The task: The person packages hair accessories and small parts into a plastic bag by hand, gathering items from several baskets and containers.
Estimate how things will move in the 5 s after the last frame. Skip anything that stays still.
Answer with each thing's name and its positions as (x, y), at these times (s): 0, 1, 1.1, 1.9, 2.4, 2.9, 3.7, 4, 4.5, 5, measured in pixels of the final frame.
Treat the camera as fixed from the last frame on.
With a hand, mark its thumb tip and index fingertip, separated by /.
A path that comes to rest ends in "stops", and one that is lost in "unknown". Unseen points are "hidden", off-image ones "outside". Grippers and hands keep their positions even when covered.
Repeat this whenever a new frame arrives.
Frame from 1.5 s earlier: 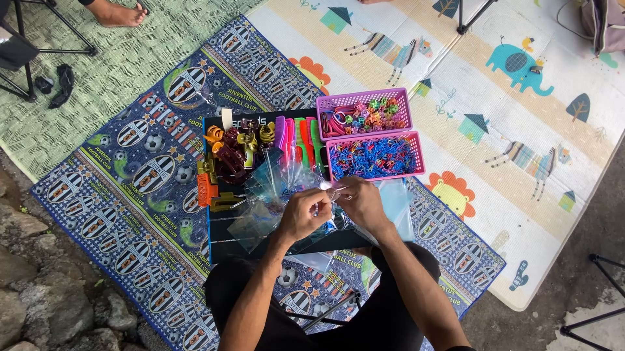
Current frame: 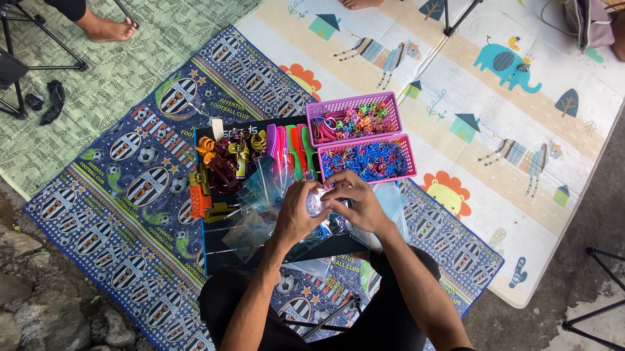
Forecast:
small clear zip bag: (315, 201) (312, 201) (312, 200) (311, 197) (309, 198) stops
pinch of small colorful hair elastics: hidden hidden hidden (341, 175) (320, 190) (321, 188) hidden hidden hidden hidden
left hand: (330, 210)/(320, 188) (325, 209)/(312, 183) (325, 208)/(311, 183) (321, 202)/(306, 179) (321, 201)/(308, 179) (316, 199)/(306, 180) (314, 200)/(300, 175) (314, 201)/(302, 177) stops
right hand: (324, 203)/(320, 199) (341, 174)/(341, 166) (340, 171)/(341, 168) (347, 174)/(339, 172) (327, 192)/(319, 190) (332, 190)/(322, 190) (335, 179)/(334, 170) (335, 166)/(336, 168) (331, 170)/(331, 172) (342, 172)/(342, 171)

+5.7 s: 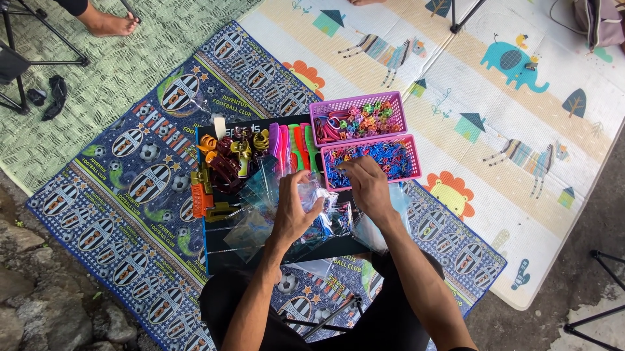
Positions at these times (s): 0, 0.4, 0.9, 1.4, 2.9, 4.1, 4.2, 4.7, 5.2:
pinch of small colorful hair elastics: (339, 169) (320, 193) (321, 192) (318, 193) hidden hidden hidden hidden hidden
left hand: (321, 199)/(308, 172) (317, 200)/(310, 175) (317, 200)/(308, 174) (318, 203)/(312, 176) (316, 197)/(305, 172) (318, 189)/(316, 187) stops
right hand: (346, 170)/(337, 168) (333, 190)/(320, 194) (337, 190)/(324, 193) (330, 194)/(318, 195) (318, 204)/(316, 196) (330, 177)/(329, 173) (328, 185)/(329, 168) (323, 188)/(320, 178) (326, 183)/(325, 180)

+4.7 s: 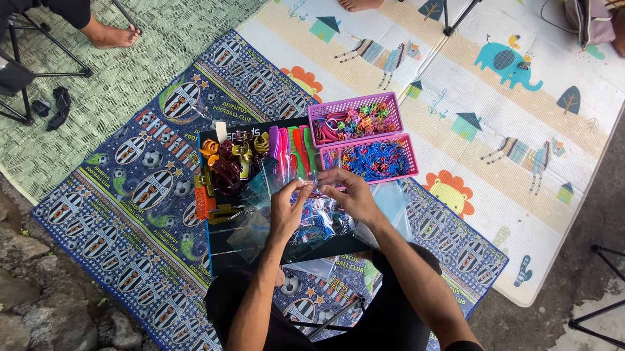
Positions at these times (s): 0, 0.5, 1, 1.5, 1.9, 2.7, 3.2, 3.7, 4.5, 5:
small clear zip bag: (314, 195) (315, 196) (314, 193) (312, 198) (308, 198) (304, 198) (296, 199) (279, 196) (285, 197) (285, 197)
left hand: (311, 186)/(314, 189) (313, 188)/(312, 189) (310, 189)/(308, 186) (314, 190)/(312, 190) (314, 188)/(314, 188) (314, 186)/(313, 184) (286, 186)/(284, 187) (256, 187)/(255, 187) (262, 176)/(255, 167) (271, 179)/(268, 170)
right hand: (320, 189)/(316, 179) (323, 183)/(321, 181) (322, 185)/(320, 173) (318, 195)/(317, 189) (315, 191)/(313, 187) (310, 199)/(309, 188) (313, 216)/(315, 210) (332, 187)/(328, 181) (367, 214)/(375, 201) (371, 200)/(371, 202)

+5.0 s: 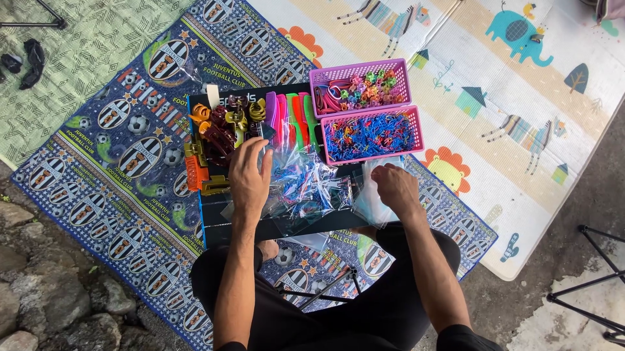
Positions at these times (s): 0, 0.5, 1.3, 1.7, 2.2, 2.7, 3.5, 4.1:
small clear zip bag: (376, 187) (349, 182) (328, 161) (311, 169) (312, 180) (314, 178) (317, 175) (314, 181)
left hand: (271, 151)/(268, 141) (321, 175)/(319, 165) (313, 169)/(305, 169) (312, 165)/(304, 164) (318, 172)/(305, 171) (320, 175)/(307, 171) (329, 179)/(310, 166) (326, 194)/(320, 148)
right hand: (374, 176)/(374, 179) (358, 170)/(362, 172) (345, 159)/(350, 139) (310, 173)/(312, 163) (309, 186)/(308, 167) (312, 179)/(310, 176) (321, 170)/(316, 164) (318, 179)/(308, 166)

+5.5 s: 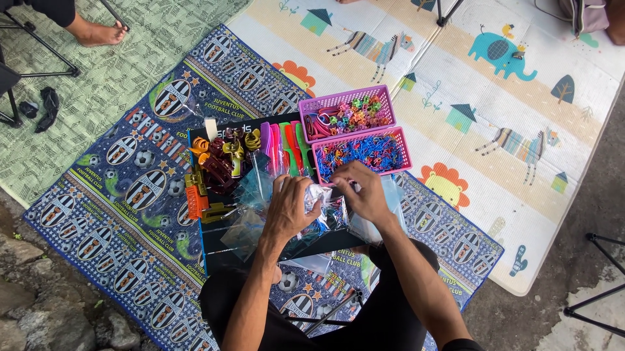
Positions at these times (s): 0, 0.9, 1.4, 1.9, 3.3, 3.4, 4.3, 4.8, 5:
pinch of small colorful hair elastics: hidden hidden (336, 165) (325, 186) hidden hidden hidden hidden hidden
pinch of small colorful hair elastics: hidden hidden hidden hidden hidden (340, 167) (317, 188) stops
left hand: (317, 202)/(311, 183) (325, 213)/(313, 189) (327, 213)/(314, 188) (323, 210)/(311, 188) stops
right hand: (332, 179)/(330, 182) (335, 168)/(336, 157) (339, 163)/(335, 165) (331, 185)/(327, 184) (340, 173)/(340, 174) (339, 168)/(339, 170) (326, 190)/(319, 191) stops

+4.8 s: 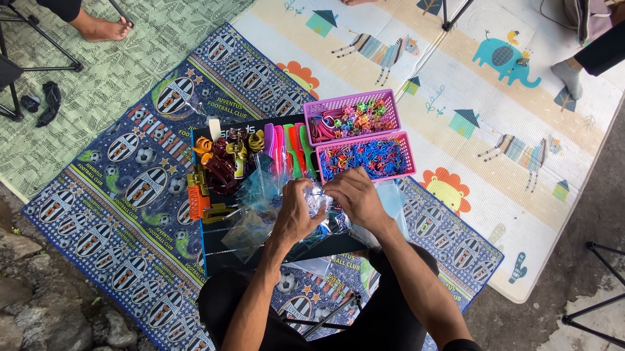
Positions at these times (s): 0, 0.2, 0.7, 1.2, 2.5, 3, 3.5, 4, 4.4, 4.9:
small clear zip bag: (314, 199) (314, 199) (317, 198) (316, 199) (317, 200) (318, 199) (319, 200) (320, 200) (319, 198) (300, 192)
left hand: (322, 206)/(313, 187) (324, 206)/(313, 188) (324, 207)/(313, 187) (323, 207)/(312, 188) (325, 206)/(312, 187) (325, 206)/(313, 187) (325, 209)/(316, 189) (326, 211)/(318, 191) (324, 209)/(315, 187) (306, 188)/(285, 177)
right hand: (326, 191)/(322, 189) (326, 192)/(320, 190) (345, 172)/(345, 161) (345, 158)/(344, 162) (334, 187)/(323, 187) (332, 187)/(320, 187) (326, 189)/(322, 187) (329, 189)/(324, 185) (335, 182)/(329, 180) (315, 204)/(314, 190)

